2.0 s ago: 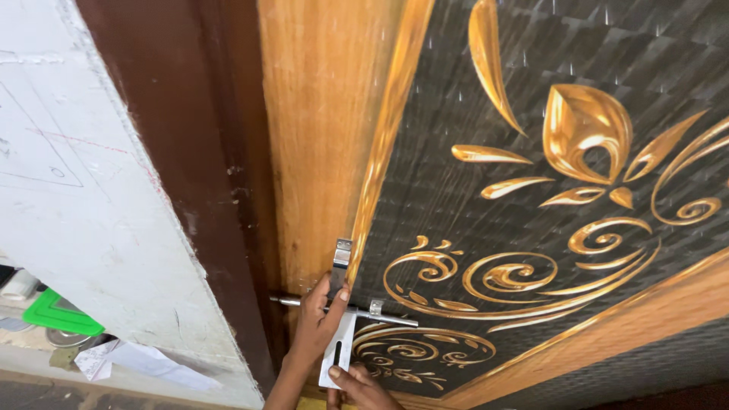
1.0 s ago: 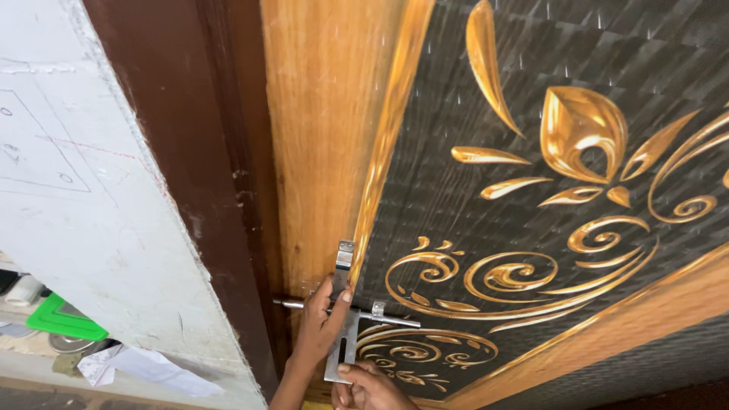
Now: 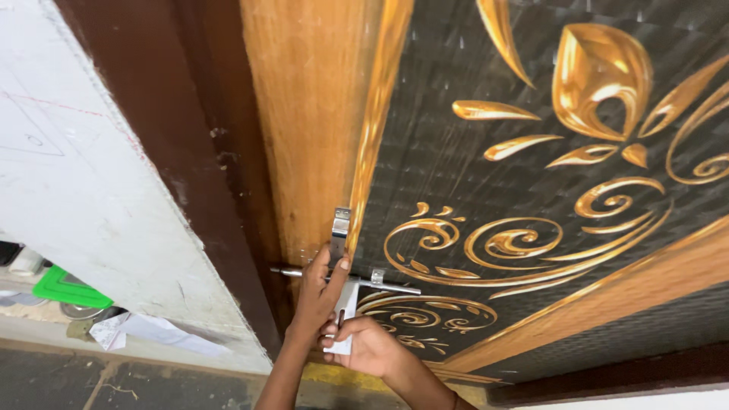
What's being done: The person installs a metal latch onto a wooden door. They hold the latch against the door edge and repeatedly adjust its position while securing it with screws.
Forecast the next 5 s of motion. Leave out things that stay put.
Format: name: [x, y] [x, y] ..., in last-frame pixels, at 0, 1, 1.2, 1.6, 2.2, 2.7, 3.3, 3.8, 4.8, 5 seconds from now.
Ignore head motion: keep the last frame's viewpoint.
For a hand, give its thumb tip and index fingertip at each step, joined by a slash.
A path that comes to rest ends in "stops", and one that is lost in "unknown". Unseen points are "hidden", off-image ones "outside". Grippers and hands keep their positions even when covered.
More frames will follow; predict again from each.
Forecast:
wooden door with black and gold floral panel: [486, 182] [486, 182] [488, 184] [490, 182] [490, 183] [479, 187] [469, 184] [469, 189] [483, 188] [490, 184]
steel sliding bolt latch with hasp: [350, 285] [359, 286] [359, 285] [360, 285] [360, 288] [353, 290] [348, 289] [348, 290] [358, 276] [367, 264]
left hand: [346, 260]/[348, 256] [348, 261]/[349, 259] [347, 260]/[349, 258] [346, 260]/[350, 258] [345, 262]/[346, 263] [343, 259]/[341, 263] [337, 258]/[337, 259] [337, 258]/[336, 263] [353, 237]/[348, 241] [363, 223]/[359, 221]
right hand: [338, 336]/[333, 319] [351, 309]/[339, 311] [351, 309]/[339, 310] [351, 304]/[343, 306] [351, 306]/[345, 308] [346, 306]/[341, 307] [343, 309]/[336, 307] [344, 311]/[338, 308] [350, 292]/[345, 295] [358, 277]/[354, 279]

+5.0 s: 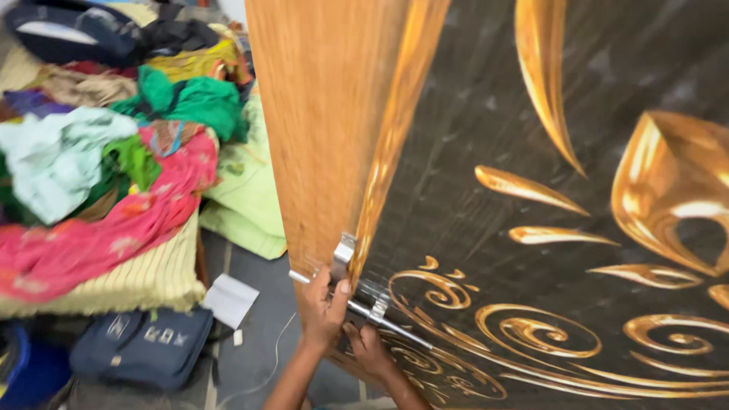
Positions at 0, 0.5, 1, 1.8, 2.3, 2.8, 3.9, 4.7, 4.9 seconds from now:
wooden door with black and gold floral panel: [506, 262] [542, 216] [558, 214] [583, 234] [587, 223] [591, 224] [587, 221] stops
steel sliding bolt latch with hasp: [359, 310] [392, 264] [412, 249] [449, 234] [452, 231] stops
left hand: [346, 284]/[343, 277] [387, 218]/[386, 218] [414, 192]/[413, 192] [464, 182]/[462, 186] [460, 176]/[457, 179] [466, 173]/[465, 177] stops
right hand: [347, 326]/[343, 326] [378, 274]/[374, 278] [398, 256]/[393, 258] [435, 238]/[431, 239] [436, 231]/[434, 233] [443, 225]/[441, 227] stops

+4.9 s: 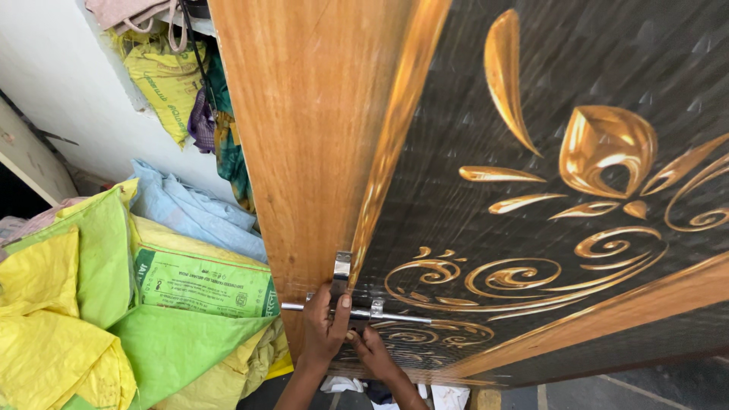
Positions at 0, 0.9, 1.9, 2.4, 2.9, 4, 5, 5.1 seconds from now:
wooden door with black and gold floral panel: [489, 231] [488, 230] [487, 231] [486, 228] [494, 224] [535, 276] [530, 301] [513, 301]
steel sliding bolt latch with hasp: [359, 315] [359, 316] [361, 319] [360, 321] [363, 328] [381, 402] outside outside
left hand: [345, 296]/[345, 294] [346, 300]/[347, 297] [351, 303]/[349, 303] [357, 304]/[354, 302] [360, 315]/[357, 310] outside outside outside
right hand: [348, 334]/[343, 332] [349, 335]/[344, 336] [351, 341]/[349, 341] [352, 348]/[354, 353] [359, 361]/[352, 360] outside outside outside

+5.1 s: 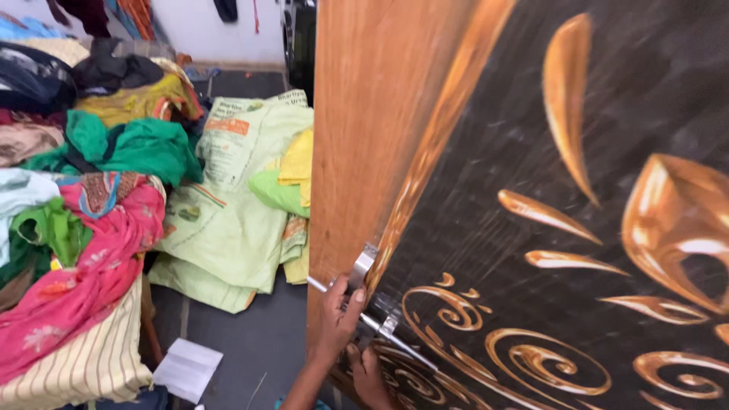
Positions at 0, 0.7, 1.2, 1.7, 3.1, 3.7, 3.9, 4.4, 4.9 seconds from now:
wooden door with black and gold floral panel: [518, 287] [519, 312] [524, 314] [499, 314] [456, 366] [447, 391] [450, 395] [468, 408] outside
steel sliding bolt latch with hasp: [370, 323] [363, 339] [363, 347] [346, 361] outside outside outside outside outside
left hand: [360, 291]/[360, 282] [351, 308]/[352, 297] [349, 320]/[350, 311] [324, 345]/[325, 336] outside outside outside outside outside
right hand: [351, 347]/[347, 337] [345, 359]/[342, 346] [333, 361]/[328, 345] [325, 394]/[319, 378] outside outside outside outside outside

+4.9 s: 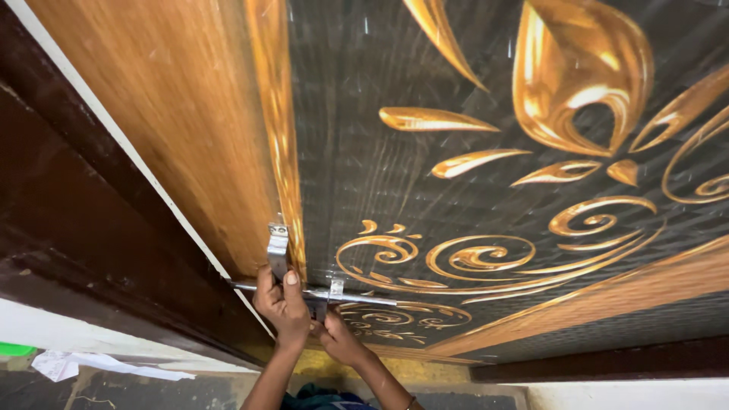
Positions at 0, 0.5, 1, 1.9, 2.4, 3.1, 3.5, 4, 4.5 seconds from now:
wooden door with black and gold floral panel: [436, 200] [437, 207] [435, 202] [446, 203] [464, 201] stops
right hand: [313, 326]/[306, 308] [312, 324]/[304, 302] [309, 322]/[305, 300] [313, 323]/[309, 308] [319, 328]/[312, 311] [299, 348]/[290, 332] [306, 327]/[296, 324] stops

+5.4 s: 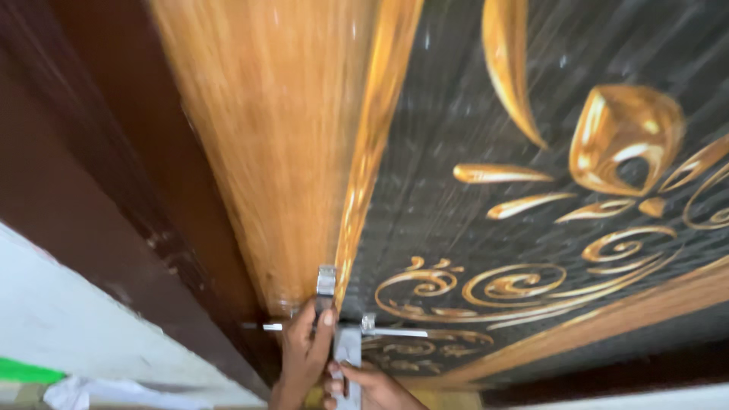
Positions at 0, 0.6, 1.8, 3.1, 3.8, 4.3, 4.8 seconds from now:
wooden door with black and gold floral panel: [486, 237] [488, 238] [487, 233] [464, 226] [482, 215] [498, 190] [504, 176]
steel sliding bolt latch with hasp: [349, 333] [348, 333] [349, 331] [336, 321] [359, 285] [379, 262] [387, 244]
left hand: [328, 311]/[333, 314] [330, 312]/[334, 307] [330, 312]/[333, 308] [323, 303]/[322, 304] [348, 244]/[344, 250] [368, 209]/[365, 216] [380, 187]/[378, 192]
right hand: [345, 368]/[332, 371] [341, 359]/[329, 366] [339, 344]/[335, 345] [329, 344]/[324, 347] [342, 297]/[344, 284] [366, 271]/[361, 266] [373, 252]/[367, 255]

